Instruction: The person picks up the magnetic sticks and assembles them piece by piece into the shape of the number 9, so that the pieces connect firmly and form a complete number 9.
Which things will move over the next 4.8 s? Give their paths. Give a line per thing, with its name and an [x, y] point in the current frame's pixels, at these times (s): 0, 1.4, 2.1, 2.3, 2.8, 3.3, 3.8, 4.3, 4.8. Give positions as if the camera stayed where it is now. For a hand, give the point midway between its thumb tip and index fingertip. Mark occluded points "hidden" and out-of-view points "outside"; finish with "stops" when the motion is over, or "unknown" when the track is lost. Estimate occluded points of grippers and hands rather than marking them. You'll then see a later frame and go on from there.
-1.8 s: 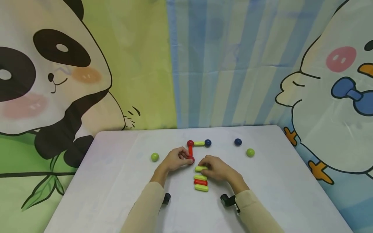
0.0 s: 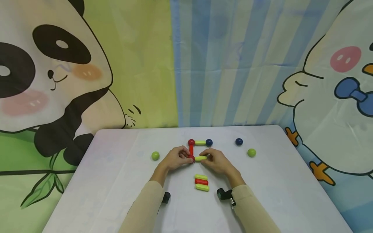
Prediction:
yellow-green magnetic stick: [201, 177] [201, 177] [201, 177] [201, 177] [201, 177] [201, 177] [200, 178] [206, 175] [215, 169]
left hand: [189, 158] [197, 158] [199, 162] [199, 162] [198, 162] [198, 162] [198, 164] [198, 163] [200, 156]
right hand: [199, 160] [203, 161] [203, 161] [204, 161] [200, 171] [197, 175] [196, 179] [203, 178] [210, 171]

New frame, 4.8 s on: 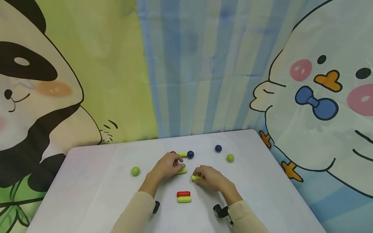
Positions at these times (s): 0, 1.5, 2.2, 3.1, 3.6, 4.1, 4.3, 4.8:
yellow-green magnetic stick: [197, 178] [195, 175] [193, 172] [189, 167] stops
left hand: [182, 165] [182, 155] [179, 158] stops
right hand: [192, 180] [192, 177] [190, 174] [187, 167] stops

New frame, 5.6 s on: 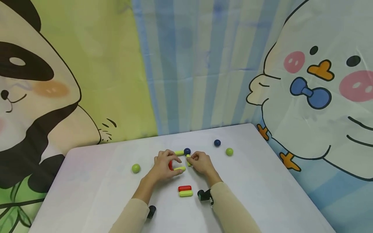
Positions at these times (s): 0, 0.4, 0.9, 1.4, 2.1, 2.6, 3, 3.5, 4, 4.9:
dark blue magnetic ball: [217, 143] [217, 143] [217, 143] [216, 143] [212, 148] [208, 155] [202, 161] [195, 166] [192, 168] [189, 169]
right hand: [187, 160] [189, 159] [208, 138] [211, 142] [208, 148] [205, 155] [199, 162] [193, 167] [190, 169] [188, 171]

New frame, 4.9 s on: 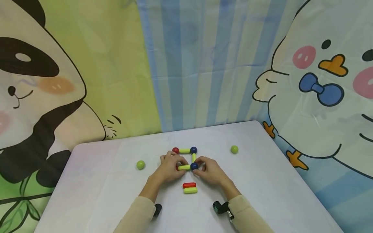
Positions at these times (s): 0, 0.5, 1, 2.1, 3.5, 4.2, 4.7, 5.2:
left hand: [185, 170] [189, 171] [189, 170] [187, 171] [188, 171] [183, 164] [175, 163] [175, 165]
right hand: [192, 169] [193, 169] [194, 158] stops

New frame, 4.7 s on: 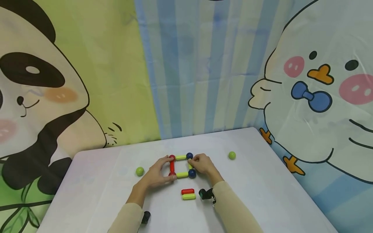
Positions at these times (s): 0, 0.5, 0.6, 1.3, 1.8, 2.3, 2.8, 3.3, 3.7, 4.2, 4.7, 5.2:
right hand: [189, 163] [190, 164] [189, 164] [189, 163] [189, 163] [190, 167] [189, 170] [190, 172] [187, 177] [187, 189] [186, 198] [185, 203]

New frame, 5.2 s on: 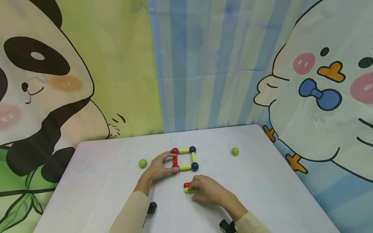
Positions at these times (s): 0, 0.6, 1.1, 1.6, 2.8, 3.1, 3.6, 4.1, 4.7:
yellow-green magnetic stick: [191, 190] [191, 192] [191, 195] [191, 196] [193, 184] [194, 181] [197, 175] [200, 173] [200, 175]
right hand: [189, 197] [188, 197] [188, 199] [187, 200] [189, 186] [190, 183] [194, 177] [197, 173] [198, 173]

